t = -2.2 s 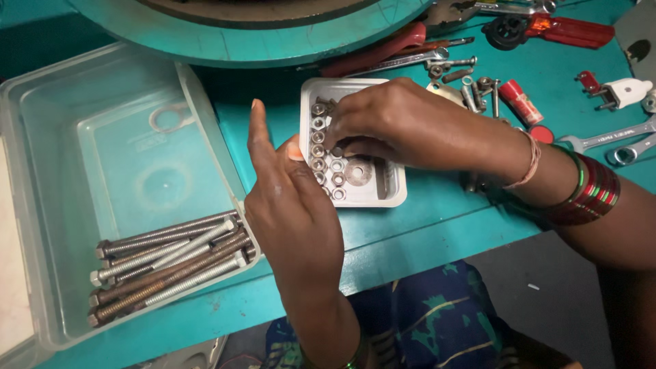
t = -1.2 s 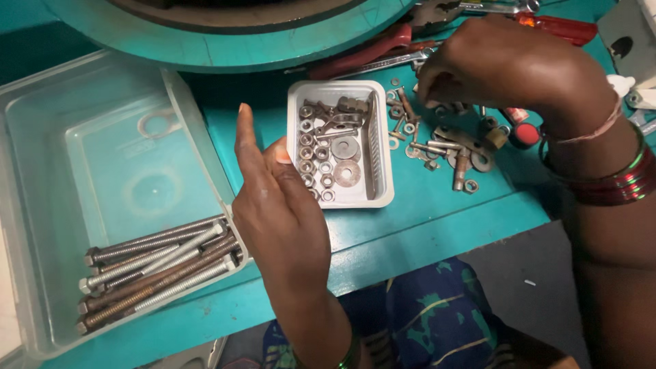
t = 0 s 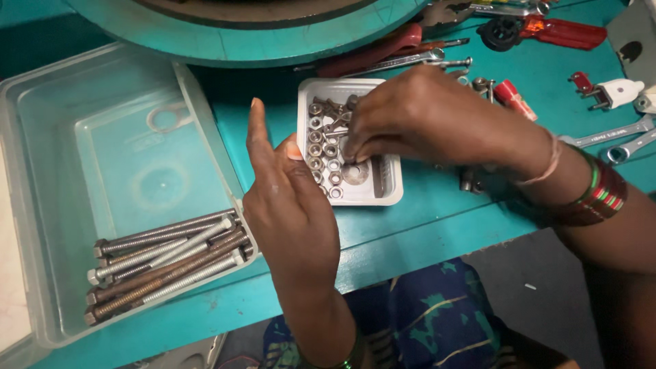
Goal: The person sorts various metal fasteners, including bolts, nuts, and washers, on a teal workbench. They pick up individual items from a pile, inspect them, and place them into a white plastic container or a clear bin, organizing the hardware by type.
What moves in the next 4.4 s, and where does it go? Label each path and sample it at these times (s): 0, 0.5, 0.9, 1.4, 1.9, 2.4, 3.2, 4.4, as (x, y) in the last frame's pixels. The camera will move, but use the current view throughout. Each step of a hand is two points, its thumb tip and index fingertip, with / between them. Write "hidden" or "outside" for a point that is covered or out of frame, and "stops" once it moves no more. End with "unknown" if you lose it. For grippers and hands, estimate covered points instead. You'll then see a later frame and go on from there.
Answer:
steel hex nut: (346, 154) (333, 163) stops
steel hex nut: (480, 84) (480, 84) (480, 84) (480, 84) (480, 84) (479, 81) (327, 177) (332, 182)
right hand: (362, 160)/(357, 147) (350, 170)/(339, 155) (394, 117)/(389, 103) (485, 96)/(472, 89) (523, 89)/(509, 76) (489, 82)/(474, 66) (346, 187)/(328, 177) (413, 131)/(404, 112)

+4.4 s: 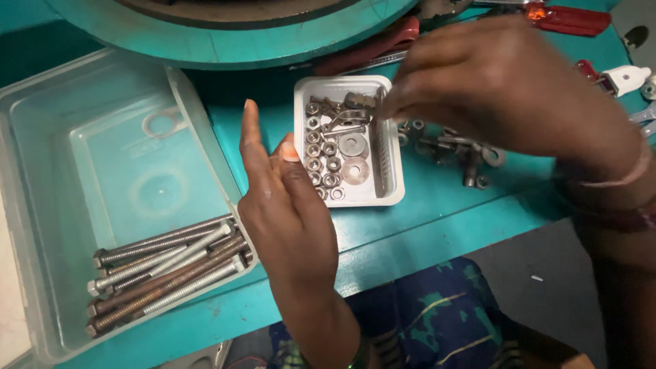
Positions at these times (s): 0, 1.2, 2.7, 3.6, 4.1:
steel hex nut: (482, 181) (482, 181) (482, 181) (453, 147) (334, 131)
right hand: (410, 125)/(400, 106) (483, 123)/(465, 95) (504, 142)/(479, 125) (473, 161)/(460, 130) (350, 138)/(335, 114)

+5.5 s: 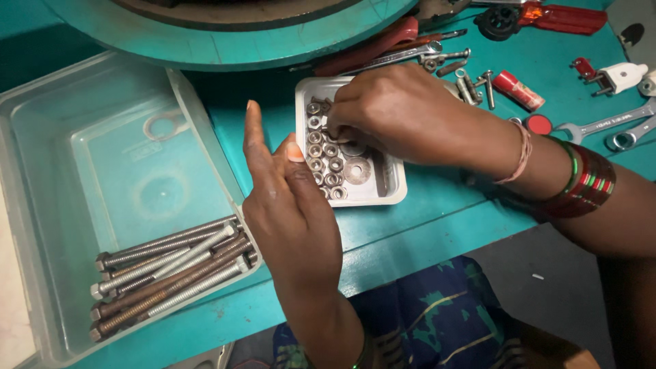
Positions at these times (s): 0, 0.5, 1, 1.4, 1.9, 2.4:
right hand: (354, 139)/(343, 128) (351, 153)/(324, 139) (350, 164)/(332, 138) (354, 156)/(340, 137) (415, 92)/(408, 76) (498, 133)/(468, 113)

